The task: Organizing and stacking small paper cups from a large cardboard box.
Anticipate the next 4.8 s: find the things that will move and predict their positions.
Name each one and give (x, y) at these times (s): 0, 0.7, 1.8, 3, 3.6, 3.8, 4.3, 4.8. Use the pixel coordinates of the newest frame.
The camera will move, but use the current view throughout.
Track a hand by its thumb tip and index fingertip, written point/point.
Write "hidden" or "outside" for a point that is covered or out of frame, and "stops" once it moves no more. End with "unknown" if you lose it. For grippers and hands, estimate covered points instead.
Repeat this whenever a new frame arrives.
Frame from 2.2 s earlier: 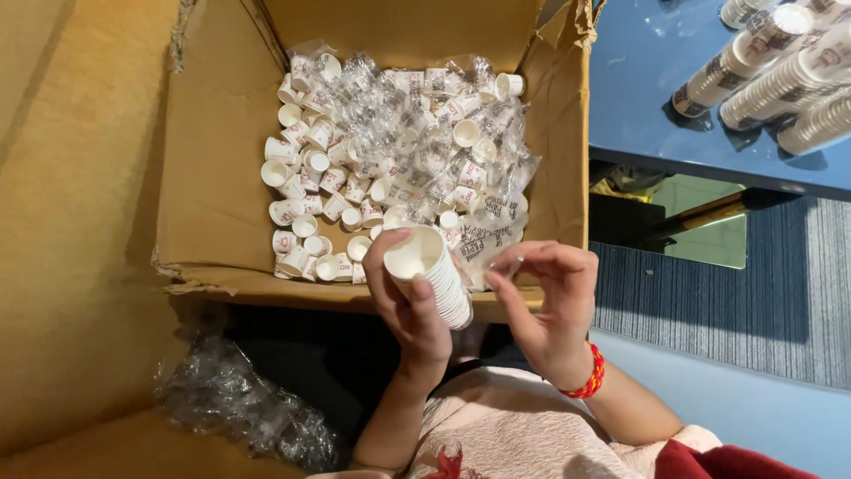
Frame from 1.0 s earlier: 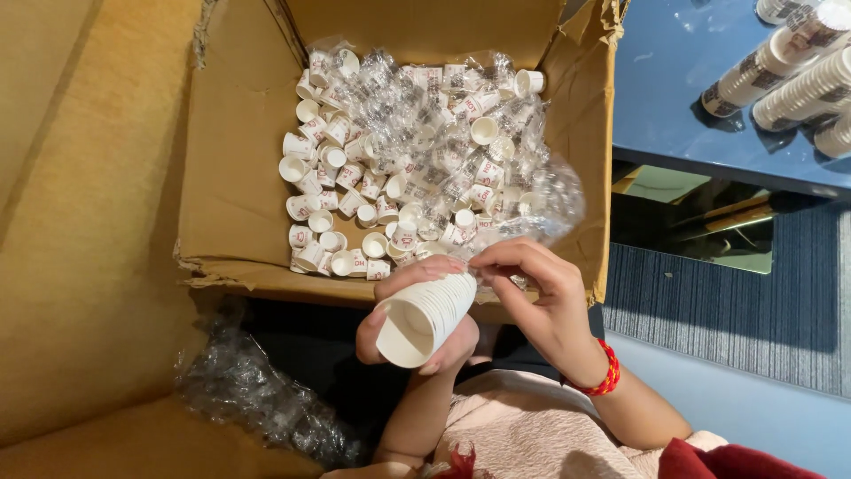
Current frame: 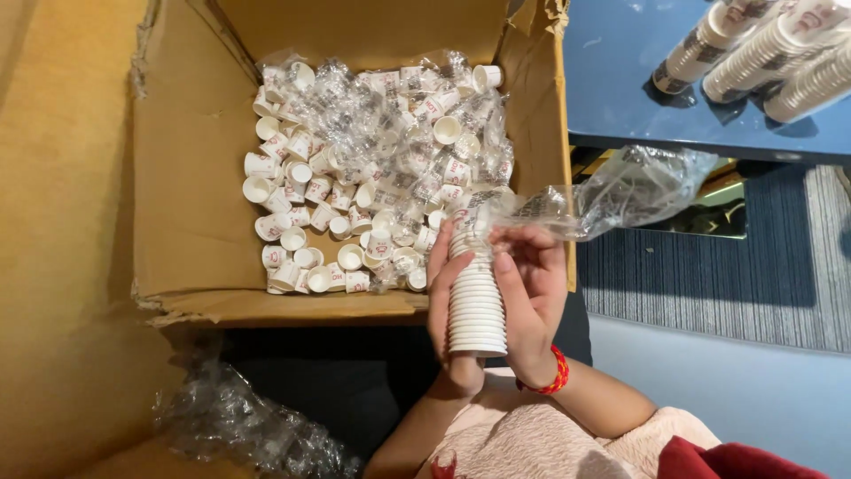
stack of white paper cups: (476, 286) (586, 331) (613, 371) (599, 370) (630, 304) (626, 302) (613, 282) (655, 304)
clear printed plastic sleeve: (598, 200) (626, 187) (633, 278) (584, 316) (606, 265) (607, 263) (610, 276) (656, 301)
left hand: (461, 341)/(470, 250) (597, 380)/(552, 285) (601, 455)/(592, 335) (580, 358)/(575, 353) (624, 289)/(618, 289) (623, 288)/(618, 287) (649, 327)/(648, 321) (666, 377)/(658, 284)
right hand: (502, 261)/(517, 235) (621, 270)/(605, 243) (636, 365)/(639, 360) (623, 380)/(624, 376) (680, 318)/(681, 304) (607, 365)/(635, 345) (598, 338)/(613, 323) (631, 330)/(639, 312)

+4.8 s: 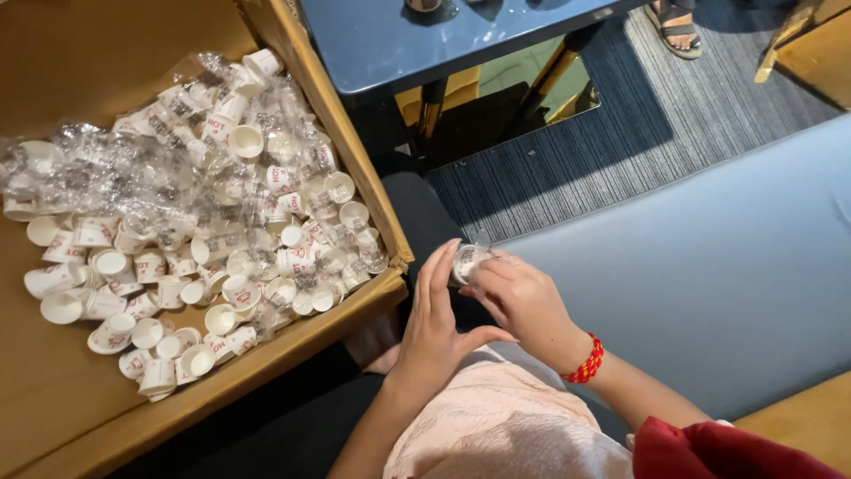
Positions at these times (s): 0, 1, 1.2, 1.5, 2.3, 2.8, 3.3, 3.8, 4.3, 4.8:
stack of white paper cups: (471, 265) (414, 329) (412, 330) (417, 326) (438, 341) outside outside stops
clear printed plastic sleeve: (471, 262) (403, 328) (409, 328) (416, 325) (438, 341) outside outside stops
bunch of crumpled clear plastic sleeves: (153, 180) (153, 180) (153, 180) (153, 180) (153, 180) (153, 180) (153, 180) (153, 180) (153, 180) (170, 112)
left hand: (507, 329)/(457, 250) (342, 339)/(295, 310) (332, 362)/(332, 328) (351, 361)/(329, 350) (348, 344)/(342, 304) (208, 302)/(166, 282) (225, 300)/(188, 281) (224, 308)/(187, 286) (213, 305)/(209, 313) (213, 305)/(198, 308)
right hand: (474, 291)/(472, 271) (447, 356)/(439, 300) (440, 357)/(444, 303) (440, 365)/(444, 306) (397, 383)/(409, 304) (453, 8)/outside (441, 64)/(482, 32) (213, 135)/(192, 112) (272, 306)/(249, 308) (191, 116)/(197, 113)

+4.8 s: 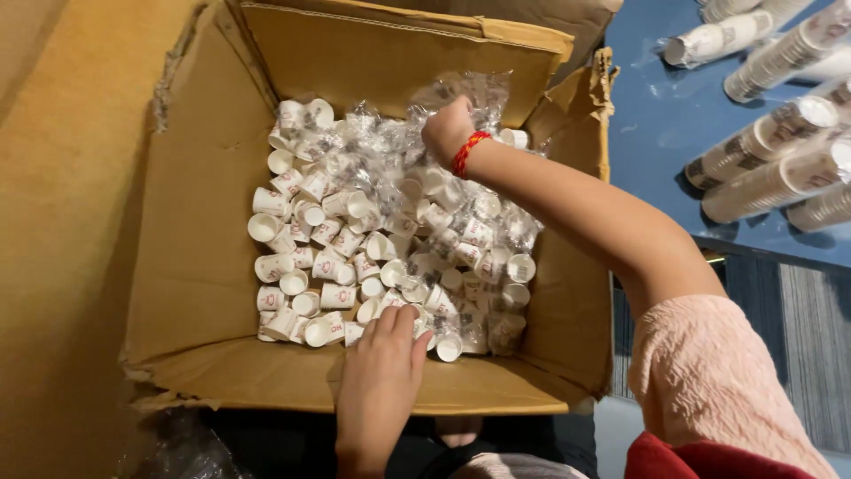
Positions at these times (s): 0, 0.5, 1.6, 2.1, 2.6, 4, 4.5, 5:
stack of white paper cups: hidden hidden (461, 193) (351, 206) (337, 198) (383, 254) (359, 227) (377, 253)
bunch of crumpled clear plastic sleeves: (445, 146) (413, 166) (457, 186) stops
left hand: (428, 332)/(410, 326) (430, 342)/(409, 327) (426, 337)/(401, 326) (424, 341)/(407, 343) (424, 336)/(407, 340) (422, 345)/(411, 349) (415, 347)/(402, 353) (426, 343)/(408, 342)
right hand: (439, 150)/(444, 149) (282, 140)/(300, 126) (474, 195)/(457, 174) (372, 220)/(364, 219) (345, 200)/(350, 200) (378, 255)/(393, 244) (370, 225)/(362, 224) (397, 283)/(380, 260)

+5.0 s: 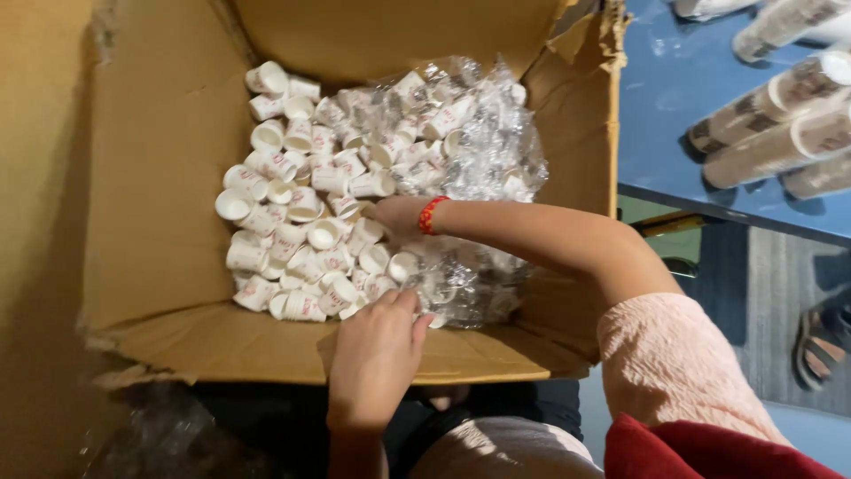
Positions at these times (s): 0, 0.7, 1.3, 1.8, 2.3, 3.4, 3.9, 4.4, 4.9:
stack of white paper cups: (368, 213) (357, 148) (253, 285) (314, 296) (336, 217) (352, 216) (298, 176) (252, 175) (287, 157)
left hand: (430, 316)/(410, 313) (439, 313)/(422, 317) (423, 320)/(424, 319) (478, 321)/(443, 337) (482, 379)/(456, 359) (489, 372)/(460, 350) (492, 374)/(462, 351) (483, 372)/(456, 348) (485, 373)/(455, 350)
right hand: (387, 246)/(371, 220) (364, 159)/(366, 144) (270, 302)/(263, 290) (332, 314)/(307, 295) (344, 231)/(340, 209) (357, 226)/(356, 203) (305, 200)/(303, 177) (268, 192)/(263, 170) (296, 177)/(284, 151)

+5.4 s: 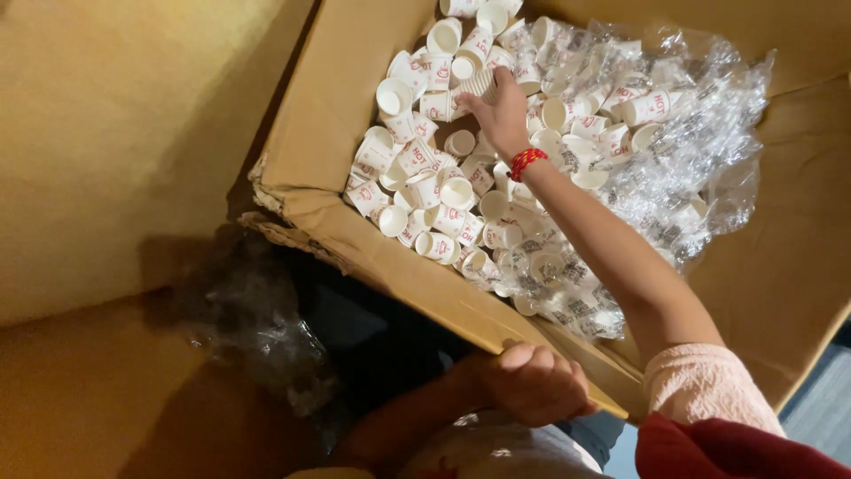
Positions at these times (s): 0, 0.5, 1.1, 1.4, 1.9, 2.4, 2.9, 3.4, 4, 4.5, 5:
stack of white paper cups: (477, 84) (449, 100) (477, 33) (454, 81) (472, 93) (561, 70) (499, 100) (495, 90) (597, 244) (598, 326) (601, 286)
left hand: (590, 405)/(567, 368) (475, 339)/(462, 321) (476, 343)/(464, 320) (480, 341)/(467, 320) (481, 338)/(469, 317) (477, 333)/(466, 312) (475, 335)/(464, 314) (471, 324)/(463, 308) (567, 307)/(567, 196) (630, 336)/(691, 275) (618, 301)/(608, 224)
right hand: (462, 94)/(489, 83) (429, 117)/(462, 99) (459, 56)/(498, 27) (454, 100)/(453, 59) (459, 128)/(464, 94) (532, 93)/(576, 46) (478, 108)/(529, 80) (466, 112)/(528, 60) (561, 299)/(668, 188) (614, 299)/(626, 258) (640, 282)/(635, 260)

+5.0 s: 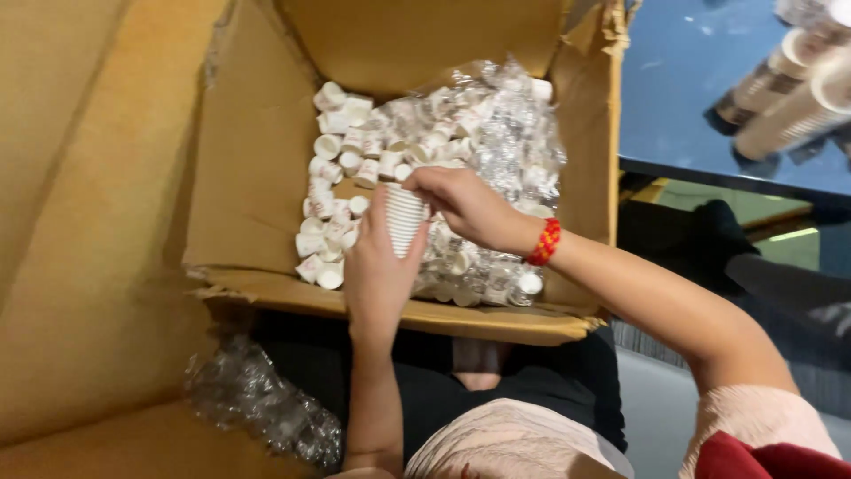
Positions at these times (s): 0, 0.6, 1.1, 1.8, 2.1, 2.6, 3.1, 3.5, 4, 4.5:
left hand: (418, 220)/(374, 184) (422, 219)/(372, 182) (427, 220)/(377, 185) (432, 226)/(388, 198) (432, 225)/(390, 202) (430, 229)/(387, 203) stops
right hand: (426, 202)/(407, 192) (425, 195)/(411, 190) (422, 203)/(416, 192) (429, 211)/(417, 195) (428, 213)/(415, 199) (426, 221)/(416, 206) (430, 220)/(422, 206) (428, 226)/(418, 210) (424, 231)/(415, 213) (424, 236)/(419, 215)

